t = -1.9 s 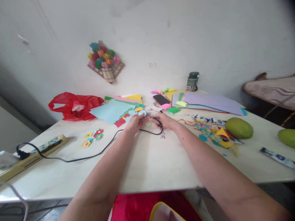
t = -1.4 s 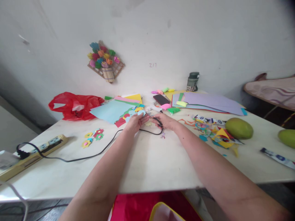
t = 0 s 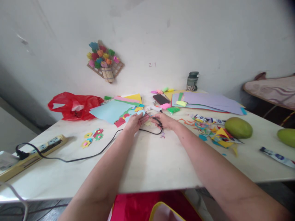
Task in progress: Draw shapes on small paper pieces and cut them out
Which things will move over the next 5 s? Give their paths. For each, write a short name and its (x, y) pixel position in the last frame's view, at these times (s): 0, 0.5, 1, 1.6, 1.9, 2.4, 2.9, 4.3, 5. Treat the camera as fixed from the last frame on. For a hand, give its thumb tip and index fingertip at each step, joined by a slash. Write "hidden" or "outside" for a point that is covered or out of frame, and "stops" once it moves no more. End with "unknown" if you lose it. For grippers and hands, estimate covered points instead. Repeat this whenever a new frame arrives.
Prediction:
right hand: (147, 121)/(153, 122) (148, 120)/(152, 122) (148, 120)/(153, 122) (148, 120)/(152, 122) (148, 120)/(152, 122) (147, 120)/(153, 123) (147, 121)/(153, 122) (153, 117)/(156, 122) (153, 117)/(157, 120)

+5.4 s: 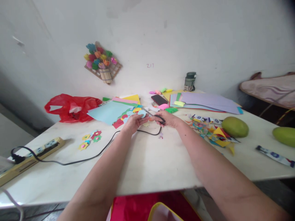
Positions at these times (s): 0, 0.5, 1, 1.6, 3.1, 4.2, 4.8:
black-handled scissors: (154, 116) (164, 109) (171, 113) (173, 115) stops
left hand: (142, 115)/(144, 114) (140, 113)/(140, 114) (145, 116)/(142, 120) (144, 115)/(143, 118) (141, 115)/(139, 116) (142, 118)/(140, 117) (143, 116)/(143, 117)
right hand: (151, 119)/(155, 121) (161, 108)/(161, 113) (170, 115)/(173, 114) (173, 115)/(173, 112) (148, 125)/(148, 126) (150, 116)/(149, 117) (146, 121)/(145, 121)

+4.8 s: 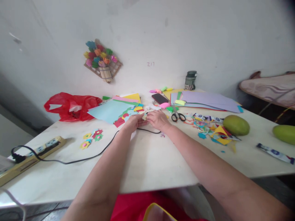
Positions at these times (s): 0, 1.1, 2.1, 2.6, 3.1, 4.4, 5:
small pale yellow paper cutout: (145, 117) (149, 119) (149, 119) (148, 118) (148, 120) (149, 121) (146, 121)
left hand: (144, 115)/(144, 116) (151, 119)/(148, 120) (151, 118)/(148, 120) (145, 111)/(145, 119) (150, 119)/(145, 120) (150, 120)/(146, 120) (147, 120)/(143, 121)

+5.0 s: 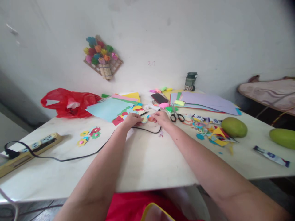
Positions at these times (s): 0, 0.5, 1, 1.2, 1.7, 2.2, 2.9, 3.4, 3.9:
left hand: (146, 119)/(142, 120) (145, 122)/(142, 123) (148, 121)/(145, 122) (147, 122)/(144, 122) (143, 123)/(143, 122) (144, 122)/(141, 117) (146, 125)/(146, 126) (150, 128)/(147, 126) (150, 128)/(147, 124)
right hand: (152, 115)/(151, 117) (151, 119)/(149, 117) (149, 120)/(147, 116) (149, 121)/(147, 117) (149, 119)/(146, 117) (150, 122)/(146, 124) (148, 124)/(148, 124) (150, 120)/(147, 121) unknown

